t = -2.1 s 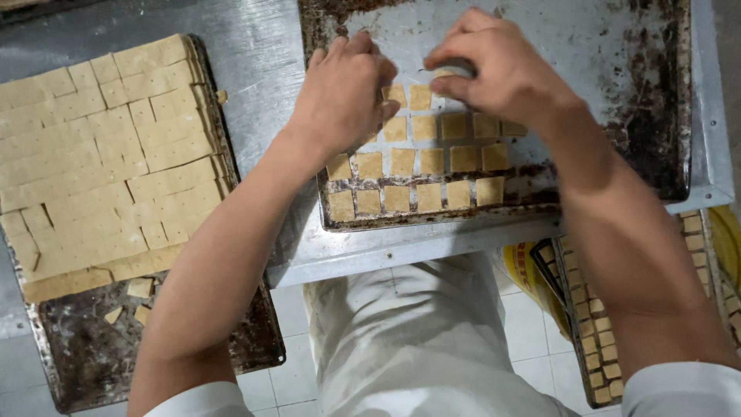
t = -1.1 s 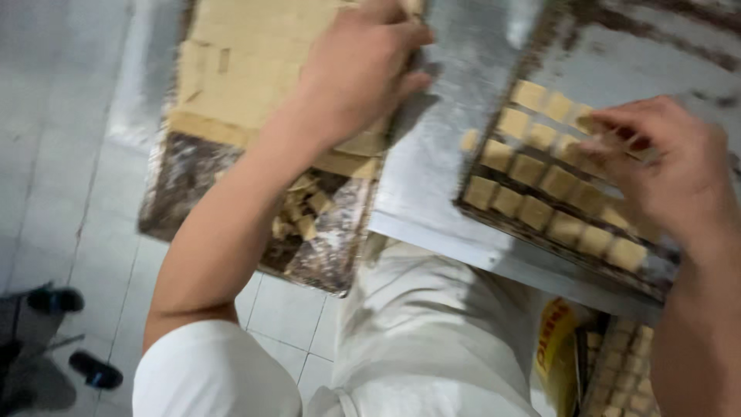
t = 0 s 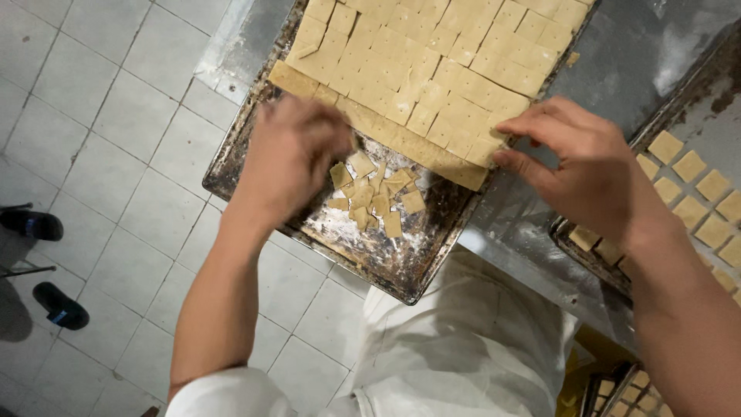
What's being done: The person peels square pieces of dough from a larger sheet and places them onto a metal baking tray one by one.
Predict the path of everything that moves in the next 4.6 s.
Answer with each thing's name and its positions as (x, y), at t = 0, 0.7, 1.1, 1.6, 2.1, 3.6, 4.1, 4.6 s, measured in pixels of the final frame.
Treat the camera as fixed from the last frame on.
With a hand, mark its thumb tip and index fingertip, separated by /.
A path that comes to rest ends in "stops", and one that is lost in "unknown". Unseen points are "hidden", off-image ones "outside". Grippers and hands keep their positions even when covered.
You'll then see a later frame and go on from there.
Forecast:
dough piece: hidden (295, 97) (301, 74) (713, 204) outside outside stops
dough piece: hidden (308, 105) (332, 93) outside outside hidden hidden hidden
dough piece: hidden hidden hidden hidden hidden (471, 149) (468, 149) (531, 99)
dough piece: hidden hidden hidden hidden hidden (513, 171) (496, 165) (586, 130)
left hand: (346, 138)/(352, 129) (281, 93)/(283, 83) (294, 60)/(294, 43) (714, 206)/(730, 195) outside (468, 176)/(484, 133) (468, 160)/(477, 136) (517, 103)/(519, 98)
right hand: (496, 160)/(498, 133) (299, 122)/(311, 103) (347, 99)/(351, 97) outside outside (509, 211)/(528, 184) (500, 182)/(509, 173) (590, 128)/(586, 134)

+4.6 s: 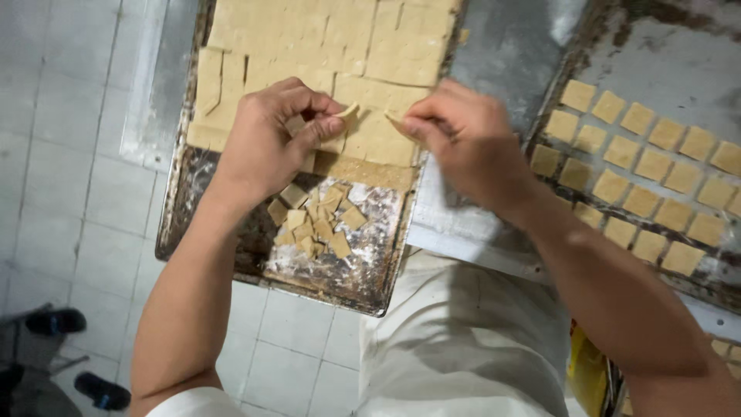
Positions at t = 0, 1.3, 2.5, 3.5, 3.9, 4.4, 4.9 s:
dough piece: (345, 114) outside outside outside outside stops
dough piece: (399, 123) outside outside outside outside hidden hidden
left hand: (334, 122)/(337, 116) outside outside outside outside outside (273, 150)/(264, 90)
right hand: (402, 120)/(408, 124) outside outside outside outside outside (480, 191)/(486, 160)

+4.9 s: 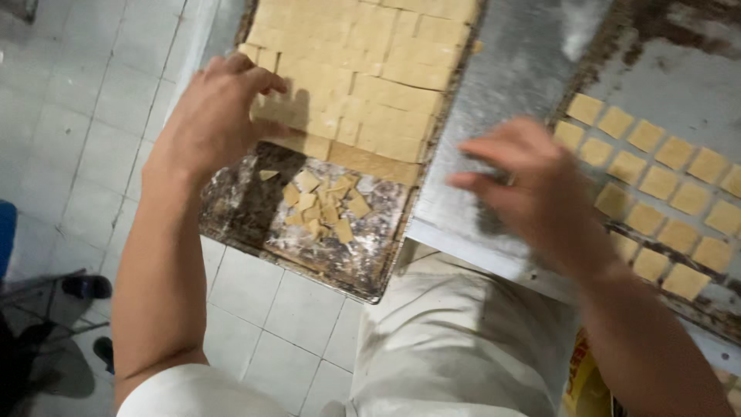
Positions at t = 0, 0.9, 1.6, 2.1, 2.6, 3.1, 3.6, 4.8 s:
dough piece: hidden (234, 131) (265, 137) (289, 127) (468, 130) (677, 298) (639, 243) (639, 243)
dough piece: hidden (269, 141) (265, 139) (270, 140) (619, 98) outside outside outside
left hand: (285, 130)/(283, 78) (249, 144)/(229, 97) (247, 143)/(249, 129) (259, 120)/(256, 111) (478, 117)/(486, 108) outside outside outside
right hand: (456, 185)/(466, 158) (276, 153)/(289, 140) (291, 154)/(282, 143) (282, 147)/(286, 142) (653, 110)/(658, 110) outside outside outside

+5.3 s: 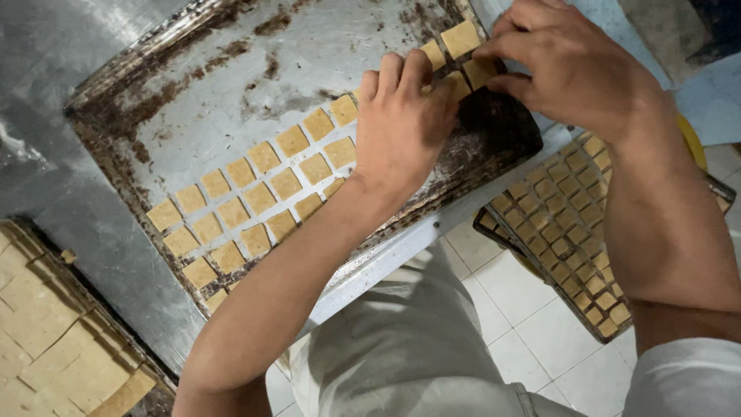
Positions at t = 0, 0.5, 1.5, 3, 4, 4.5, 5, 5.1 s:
dough piece: (480, 72) hidden hidden (447, 57) stops
dough piece: hidden hidden outside (337, 237) (295, 169) hidden hidden hidden
short dough strip: hidden hidden hidden hidden hidden (87, 400) (69, 409) (72, 406)
short dough strip: hidden hidden hidden hidden hidden (112, 379) (95, 389) (96, 387)
left hand: (452, 106)/(450, 85) (246, 157)/(222, 123) outside (300, 252)/(296, 240) (247, 238)/(229, 219) (109, 413)/(58, 392) (81, 416)/(59, 403) (80, 416)/(66, 402)
right hand: (496, 91)/(486, 51) (415, 122)/(406, 87) (47, 411)/(46, 385) (368, 167)/(370, 166) (396, 172)/(403, 159) (156, 391)/(127, 370) (127, 388)/(112, 375) (123, 382)/(112, 375)

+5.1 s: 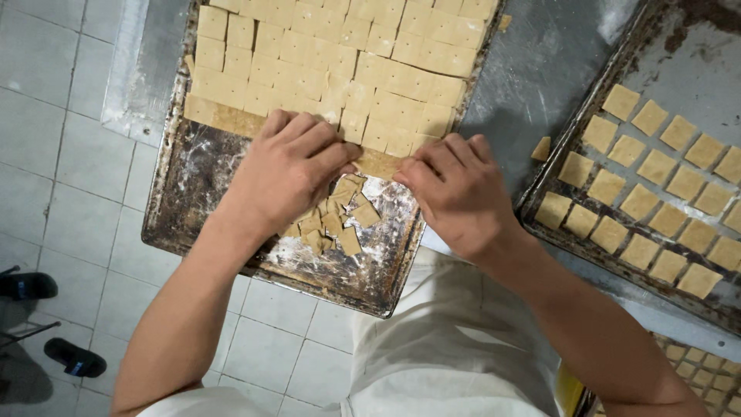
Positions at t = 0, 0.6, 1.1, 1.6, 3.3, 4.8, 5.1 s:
short dough strip: (353, 158) (438, 140) outside outside hidden hidden hidden
short dough strip: (386, 167) (539, 169) outside hidden hidden hidden hidden
short dough strip: (206, 111) (206, 111) (206, 111) (206, 111) (206, 111) (195, 98) (206, 94)
short dough strip: (243, 123) (243, 123) (243, 123) (243, 123) (243, 123) (249, 99) (243, 98)
left hand: (347, 172)/(355, 151) (412, 149)/(418, 141) outside outside (679, 247)/(698, 232) (191, 112)/(188, 92) (194, 111)/(200, 94)
right hand: (397, 185)/(405, 173) (559, 189)/(552, 182) outside outside outside (258, 120)/(245, 101) (257, 124)/(245, 108)

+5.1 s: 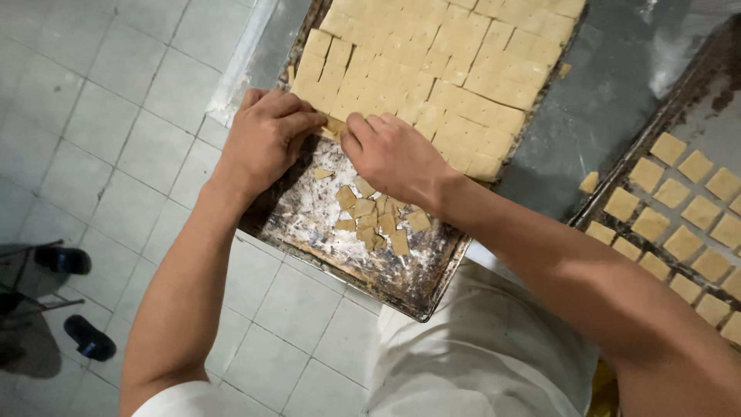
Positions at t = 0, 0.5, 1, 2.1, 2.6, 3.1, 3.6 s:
short dough strip: (321, 120) (467, 163) outside hidden outside outside hidden
short dough strip: (337, 129) (587, 199) outside outside outside outside outside
left hand: (311, 131)/(320, 120) (439, 161)/(442, 159) outside outside outside outside outside
right hand: (359, 150)/(353, 137) (592, 177)/(569, 179) outside outside outside outside outside

